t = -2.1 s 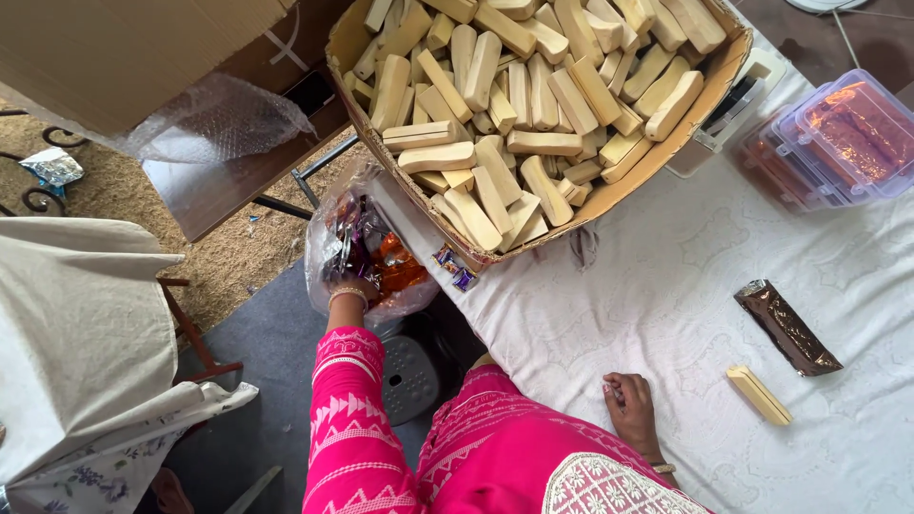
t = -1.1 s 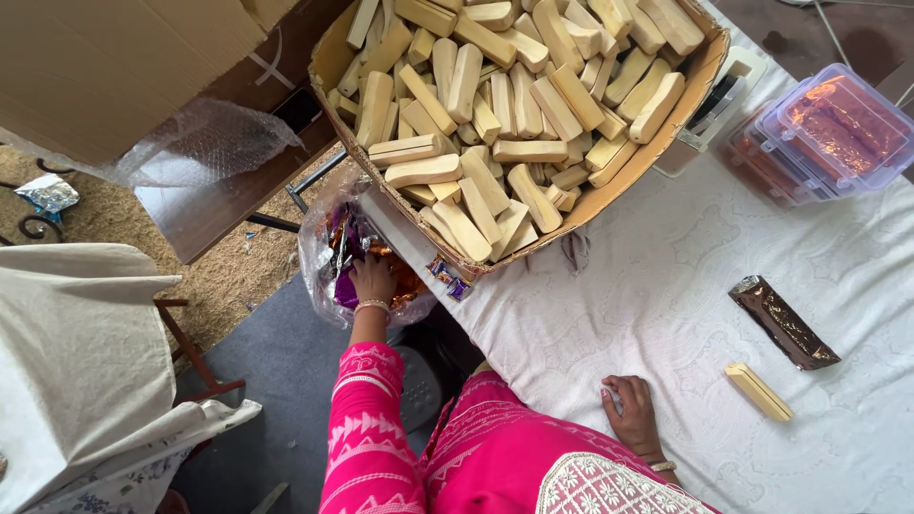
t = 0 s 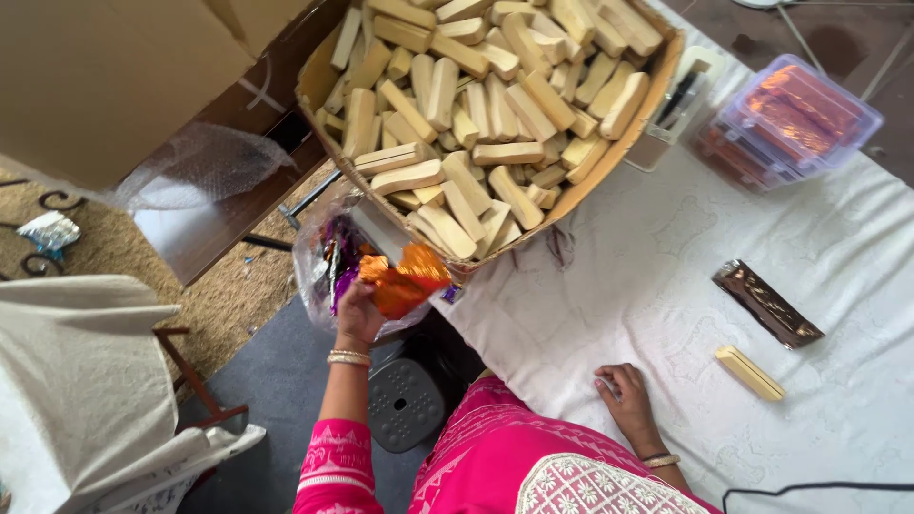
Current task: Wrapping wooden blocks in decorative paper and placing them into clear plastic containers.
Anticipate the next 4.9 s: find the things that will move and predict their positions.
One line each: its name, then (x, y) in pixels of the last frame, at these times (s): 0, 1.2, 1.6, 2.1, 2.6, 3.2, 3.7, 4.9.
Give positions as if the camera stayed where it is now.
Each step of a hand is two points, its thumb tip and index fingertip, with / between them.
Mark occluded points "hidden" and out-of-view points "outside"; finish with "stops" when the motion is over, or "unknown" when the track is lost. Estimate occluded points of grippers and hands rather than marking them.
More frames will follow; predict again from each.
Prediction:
orange and silver foil wrapper: (401, 281) (690, 418) (678, 396) (671, 398) (670, 397) (659, 388) (670, 384) (672, 389)
small stack of wooden blocks: (748, 373) (748, 373) (748, 373) (747, 376) (699, 386) (683, 375) (692, 366) hidden
left hand: (368, 288)/(374, 269) (718, 414)/(725, 408) (651, 406)/(676, 402) (652, 379)/(675, 373) (650, 384)/(676, 360) (666, 340)/(682, 319) (697, 336)/(698, 331) (669, 360)/(682, 363)
right hand: (596, 381)/(597, 373) (709, 419)/(730, 402) (737, 398)/(743, 389) (745, 392)/(770, 376) (703, 403)/(725, 384) (688, 395)/(714, 374) (701, 387)/(723, 370) (710, 390)/(718, 383)

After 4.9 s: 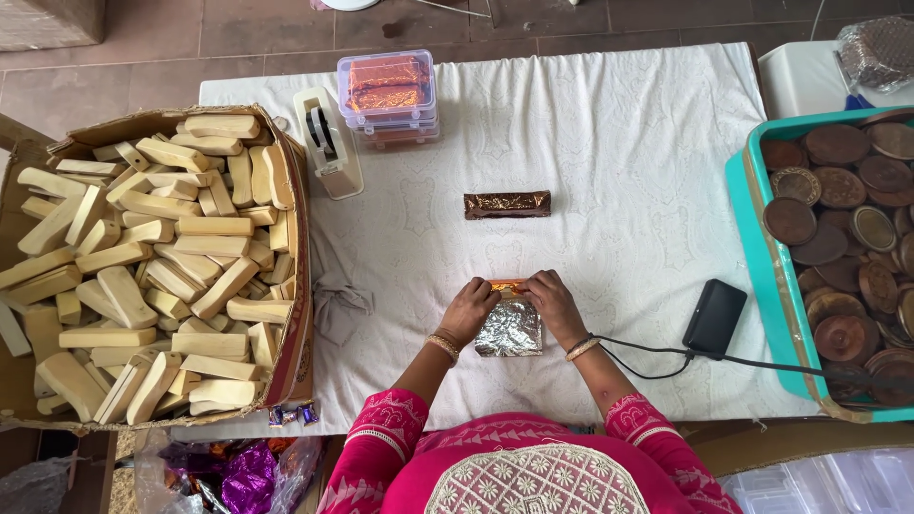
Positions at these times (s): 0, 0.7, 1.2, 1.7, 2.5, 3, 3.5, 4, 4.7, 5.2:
orange and silver foil wrapper: (508, 317) (509, 312) (510, 301) (507, 302) (507, 302) (507, 301) (511, 299) (507, 296) stops

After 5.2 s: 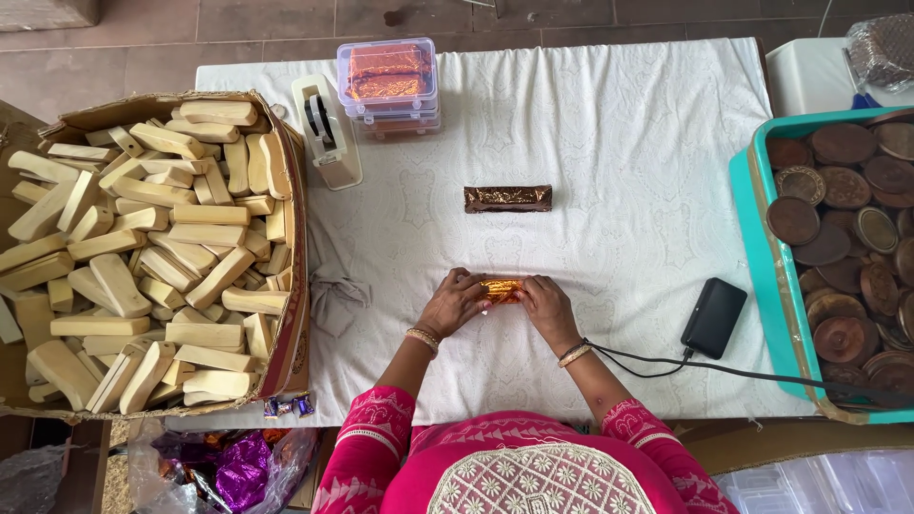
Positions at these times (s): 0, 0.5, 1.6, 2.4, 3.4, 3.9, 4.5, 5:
orange and silver foil wrapper: (500, 290) (499, 291) (506, 304) (519, 226) stops
left hand: (486, 303)/(485, 289) (484, 293)/(480, 285) (489, 309)/(495, 296) (496, 244)/(513, 237) (470, 328)/(480, 311) (476, 328)/(483, 310) (471, 329)/(478, 309) (468, 328)/(475, 310)
right hand: (517, 294)/(524, 287) (512, 293)/(523, 288) (520, 313)/(522, 296) (538, 229)/(534, 214) (642, 421)/(632, 428) (870, 500)/outside outside (814, 491)/(826, 449)

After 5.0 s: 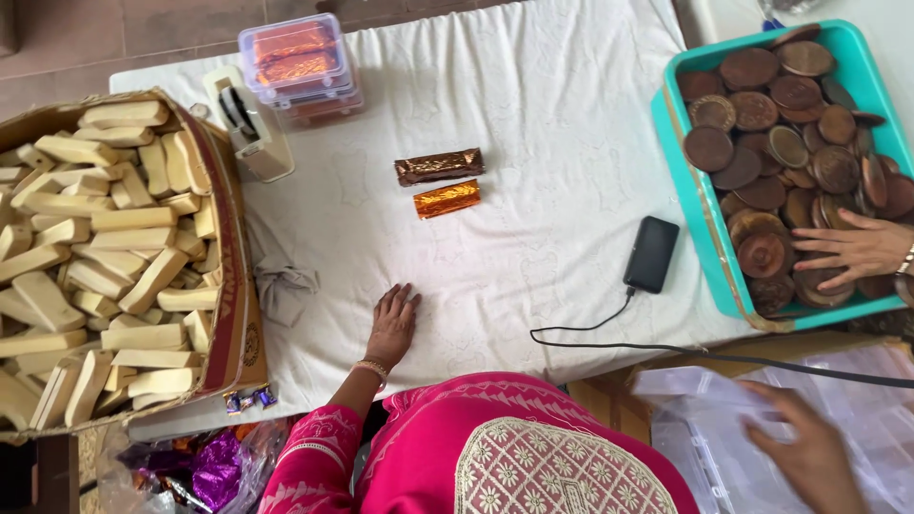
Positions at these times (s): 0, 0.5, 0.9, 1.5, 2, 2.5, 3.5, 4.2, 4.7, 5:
clear plastic hinged container: (707, 421) (525, 360) (486, 325) (418, 301) (396, 299) (408, 299) (427, 282) stops
white wiping cloth: (286, 290) (286, 290) (286, 290) (286, 290) (324, 275) (402, 274) (399, 275) (422, 263) (456, 259) (467, 277)
left hand: (412, 314)/(417, 296) (415, 323)/(427, 319) (423, 332)/(419, 301) (355, 273)/(350, 254) (340, 296)/(338, 285) (375, 324)/(343, 292) (373, 290)/(365, 262) (370, 288)/(366, 264) (367, 276)/(367, 252) (366, 280)/(369, 251)
right hand: (741, 424)/(749, 382) (556, 340)/(556, 318) (515, 294)/(514, 282) (467, 312)/(477, 294) (443, 300)/(446, 275) (432, 304)/(423, 296) (391, 279)/(387, 261) (428, 276)/(416, 258) (431, 285)/(431, 266) (465, 288)/(454, 286)

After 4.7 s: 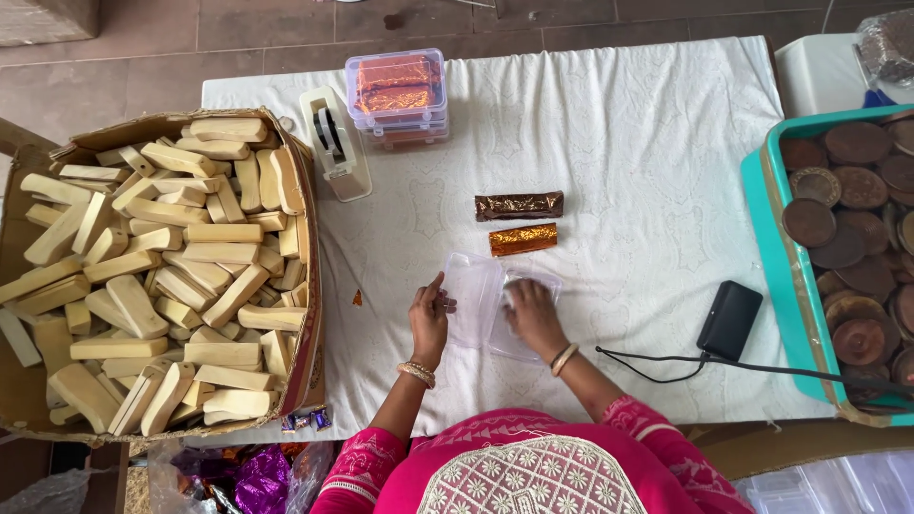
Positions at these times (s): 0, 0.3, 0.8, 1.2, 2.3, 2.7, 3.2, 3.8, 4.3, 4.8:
clear plastic hinged container: (497, 307) (497, 307) (495, 300) (489, 303) (479, 288) (430, 256) stops
white wiping cloth: (531, 290) (538, 309) (513, 342) (495, 366) (507, 378) (584, 294) (585, 275) (588, 291) stops
left hand: (441, 298)/(443, 274) (438, 302)/(445, 274) (436, 287)/(420, 265) (455, 323)/(454, 309) (437, 281)/(431, 268) (391, 256)/(383, 243) (419, 245)/(399, 224) (506, 219)/(513, 185) (507, 211)/(515, 199) (504, 215)/(515, 199)
right hand: (503, 313)/(505, 294) (534, 319)/(524, 317) (516, 373)/(503, 356) (491, 372)/(495, 360) (512, 375)/(500, 378) (588, 300)/(589, 284) (587, 293)/(597, 277) (593, 292)/(596, 278) (580, 236)/(590, 218) (550, 223)/(554, 198)

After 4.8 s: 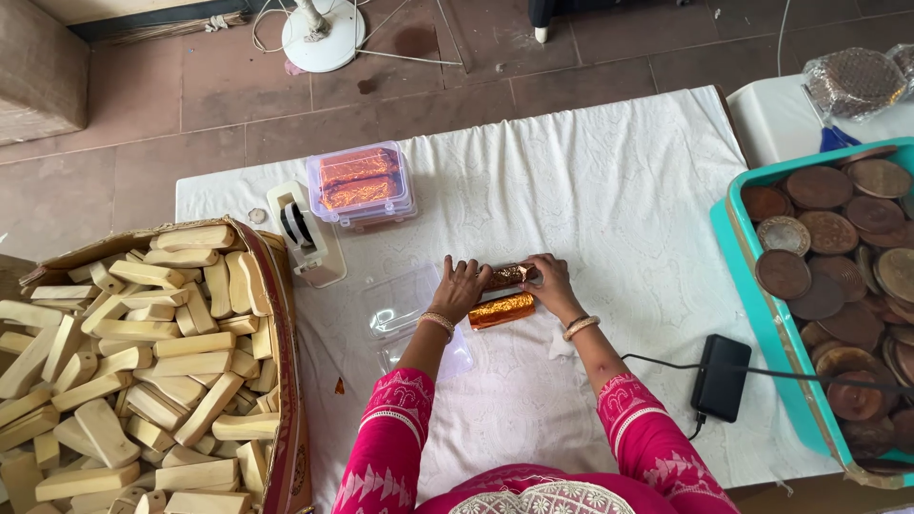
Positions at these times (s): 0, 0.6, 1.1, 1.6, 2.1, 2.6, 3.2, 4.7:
brown foil-wrapped block: (498, 277) (463, 299) (414, 350) (412, 351) (412, 353) (410, 353) (407, 346) (404, 340)
left hand: (475, 283)/(484, 266) (435, 321)/(438, 297) (399, 367)/(397, 347) (392, 365)/(396, 341) (395, 368)/(397, 342) (400, 372)/(391, 346) (387, 366)/(385, 350) (412, 381)/(412, 369)
right hand: (521, 287)/(523, 262) (477, 309)/(484, 295) (430, 348)/(432, 330) (433, 350)/(429, 338) (433, 361)/(434, 347) (436, 363)/(425, 334) (443, 346)/(429, 325) (505, 337)/(499, 313)

